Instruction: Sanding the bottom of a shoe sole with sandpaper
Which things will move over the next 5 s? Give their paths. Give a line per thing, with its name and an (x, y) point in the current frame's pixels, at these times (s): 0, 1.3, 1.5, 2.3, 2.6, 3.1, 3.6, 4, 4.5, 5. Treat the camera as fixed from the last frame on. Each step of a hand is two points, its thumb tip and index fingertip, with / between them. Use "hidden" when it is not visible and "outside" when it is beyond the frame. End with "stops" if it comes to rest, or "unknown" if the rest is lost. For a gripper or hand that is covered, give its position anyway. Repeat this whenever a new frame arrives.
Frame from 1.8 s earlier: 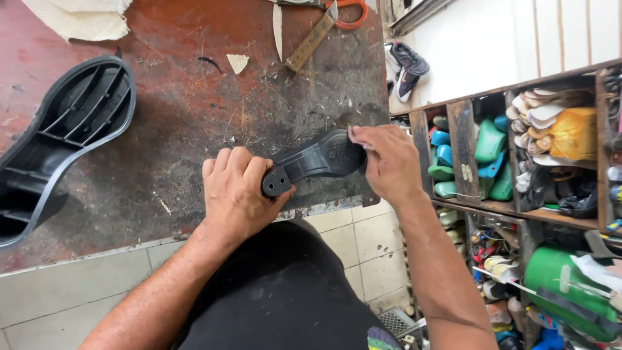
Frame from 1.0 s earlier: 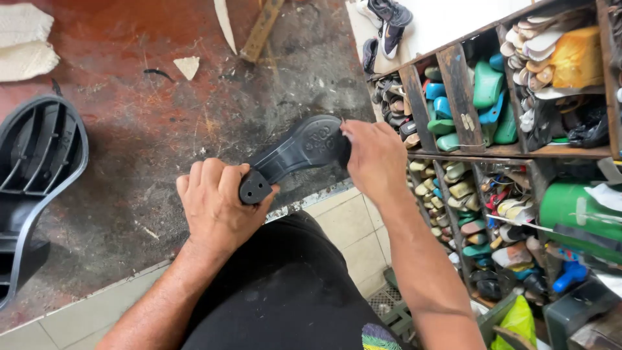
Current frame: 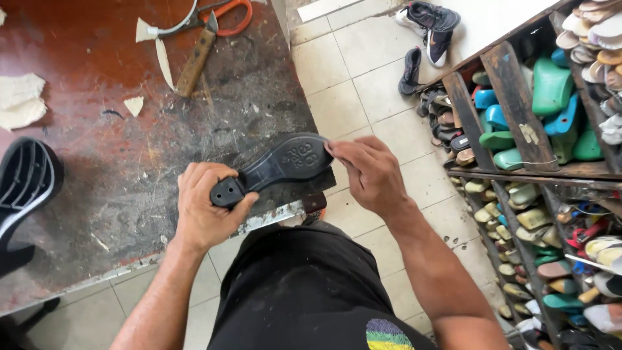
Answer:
black high-heeled shoe sole: (267, 169) (266, 167) (264, 172) (262, 167) (260, 167) (259, 167) (263, 169) (265, 172) (264, 166) (247, 174)
piece of sandpaper: (330, 150) (315, 142) (331, 158) (289, 179) (290, 183) (291, 194) (334, 158) (332, 158) (334, 161) (258, 172)
left hand: (254, 193)/(235, 176) (250, 193)/(235, 178) (248, 193)/(232, 178) (245, 197)/(227, 176) (243, 198)/(226, 175) (242, 196)/(226, 177) (247, 192)/(232, 176) (254, 190)/(235, 175) (253, 187)/(235, 172) (242, 198)/(220, 174)
right hand: (338, 151)/(329, 151) (327, 147)/(317, 146) (337, 152)/(325, 151) (293, 185)/(284, 187) (292, 183)/(279, 186) (298, 184)/(292, 187) (337, 153)/(330, 157) (339, 148)/(331, 151) (341, 155)/(333, 157) (261, 162)/(247, 165)

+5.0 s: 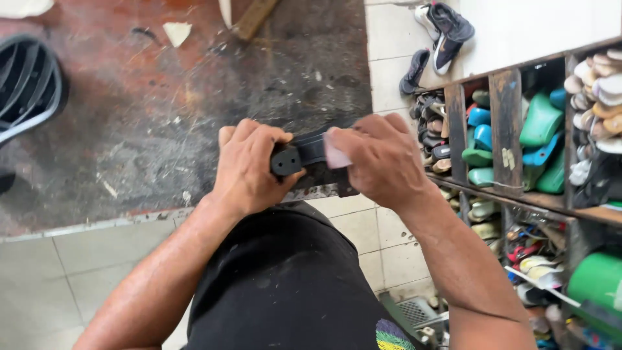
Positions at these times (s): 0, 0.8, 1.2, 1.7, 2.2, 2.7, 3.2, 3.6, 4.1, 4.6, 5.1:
black high-heeled shoe sole: (313, 149) (299, 153) (303, 145) (313, 149) (310, 142) (306, 136) (306, 141) (311, 150) (326, 156) (323, 156) (320, 152)
piece of sandpaper: (336, 152) (327, 153) (306, 178) (310, 170) (313, 164) (318, 162) (327, 149) (390, 134) (345, 115) (340, 117) (340, 117)
left hand: (298, 173)/(287, 143) (293, 170)/(275, 139) (293, 169)/(277, 140) (285, 178)/(280, 143) (281, 176)/(279, 143) (277, 174)/(275, 143) (276, 173)/(275, 144) (275, 155)/(285, 123) (341, 180)/(294, 126) (339, 178)/(295, 129) (332, 176)/(291, 129)
right hand: (340, 142)/(328, 142) (325, 144)/(312, 145) (316, 162)/(314, 168) (297, 190)/(299, 189) (302, 178)/(302, 183) (313, 174)/(311, 179) (340, 137)/(331, 147) (385, 125)/(390, 94) (340, 141)/(347, 124) (329, 134)/(337, 115) (326, 133)/(334, 116)

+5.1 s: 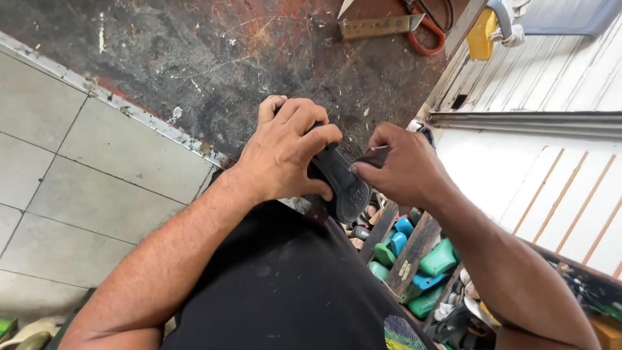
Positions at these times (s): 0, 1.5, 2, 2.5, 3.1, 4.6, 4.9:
black high-heeled shoe sole: (335, 172) (343, 175) (339, 174) (335, 172) (328, 174) (413, 155) (431, 149)
piece of sandpaper: (372, 157) (389, 216) (390, 225) (373, 241) (357, 178) (394, 227) (391, 196)
left hand: (324, 198)/(334, 136) (338, 203)/(342, 140) (344, 203)/(344, 139) (340, 204)/(344, 139) (314, 172)/(341, 116) (433, 165)/(433, 114) (447, 169)/(452, 120)
right hand: (351, 161)/(368, 153) (375, 194)/(394, 200) (375, 203)/(395, 214) (359, 226)/(376, 234) (336, 180)/(357, 175) (390, 209)/(396, 210) (389, 193)/(395, 199)

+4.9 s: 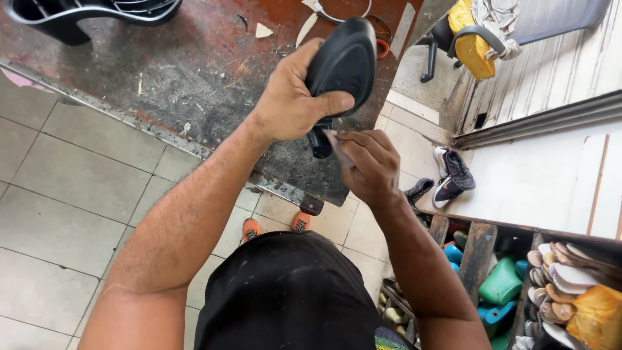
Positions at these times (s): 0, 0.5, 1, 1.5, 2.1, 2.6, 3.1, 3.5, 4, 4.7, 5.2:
black high-heeled shoe sole: (337, 87) (357, 101) (350, 82) (322, 73) (243, 95) (244, 80) (232, 84) (310, 59) (275, 85) (286, 66) (290, 61)
piece of sandpaper: (338, 148) (337, 156) (363, 141) (345, 137) (346, 133) (354, 154) (384, 159) (361, 136) (312, 125) (325, 116) (306, 119)
left hand: (353, 99)/(346, 65) (364, 125)/(373, 92) (355, 114)/(351, 79) (331, 107)/(314, 49) (322, 99)/(322, 85) (348, 164)/(351, 151) (309, 92)/(298, 46) (333, 67)/(320, 11) (316, 70)/outside (313, 50)/outside (313, 42)/outside
right hand: (337, 146)/(342, 149) (333, 174)/(330, 151) (368, 149)/(380, 119) (351, 129)/(365, 118) (351, 148)/(368, 126) (360, 167)/(377, 148) (378, 160)/(379, 153) (364, 136)/(364, 128) (327, 116)/(310, 117) (337, 107)/(330, 111) (331, 105)/(321, 109)

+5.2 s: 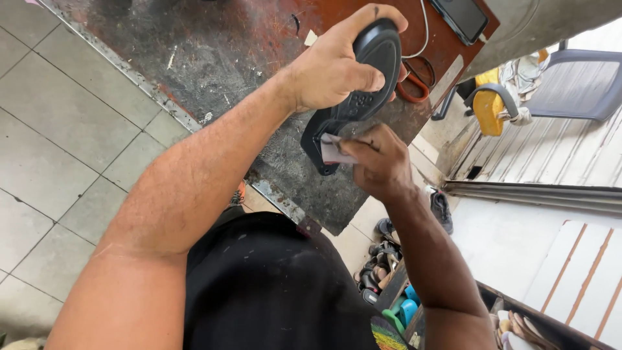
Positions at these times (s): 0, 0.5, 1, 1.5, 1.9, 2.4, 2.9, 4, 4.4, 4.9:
black high-heeled shoe sole: (355, 105) (350, 102) (351, 107) (327, 88) (312, 174) (308, 224) (305, 227) (309, 213) (310, 210) (312, 189)
piece of sandpaper: (336, 150) (349, 148) (349, 150) (422, 133) (392, 202) (337, 211) (331, 217) (339, 213) (369, 194) (418, 170)
left hand: (377, 86)/(398, 34) (376, 76)/(398, 30) (376, 76)/(396, 30) (332, 74)/(344, 12) (316, 197)/(273, 131) (328, 261)/(282, 212) (325, 264)/(278, 216) (331, 249)/(281, 197) (331, 245)/(282, 193) (322, 225)/(301, 149)
right hand: (365, 143)/(354, 145) (373, 134)/(365, 143) (371, 132)/(365, 140) (412, 141)/(414, 140) (384, 205)/(386, 196) (337, 212)/(344, 223) (336, 218)/(343, 228) (341, 199)/(361, 222) (345, 194)/(366, 216) (405, 167)/(417, 181)

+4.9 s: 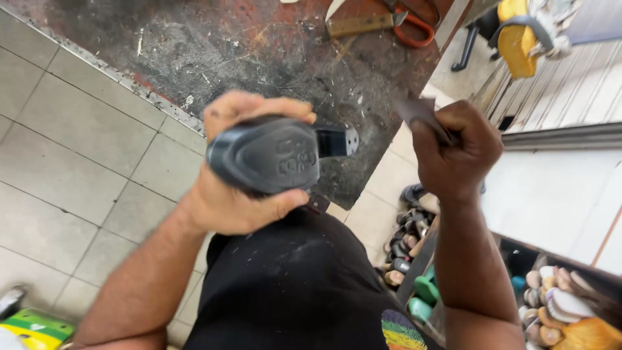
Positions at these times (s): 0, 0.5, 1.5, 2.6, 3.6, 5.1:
black high-heeled shoe sole: (287, 153) (350, 114) (363, 91) (357, 85) (357, 86) (398, 108)
piece of sandpaper: (422, 117) (359, 146) (378, 129) (337, 141) (336, 143) (342, 168)
left hand: (307, 193)/(262, 107) (345, 107)/(383, 55) (380, 69)/(366, 65) (382, 50)/(358, 48) (382, 50)/(358, 46) (384, 126)/(399, 119)
right hand: (406, 115)/(422, 130) (373, 139)/(370, 141) (388, 124)/(384, 129) (355, 131)/(351, 131) (345, 134)/(353, 134) (367, 175)/(353, 173)

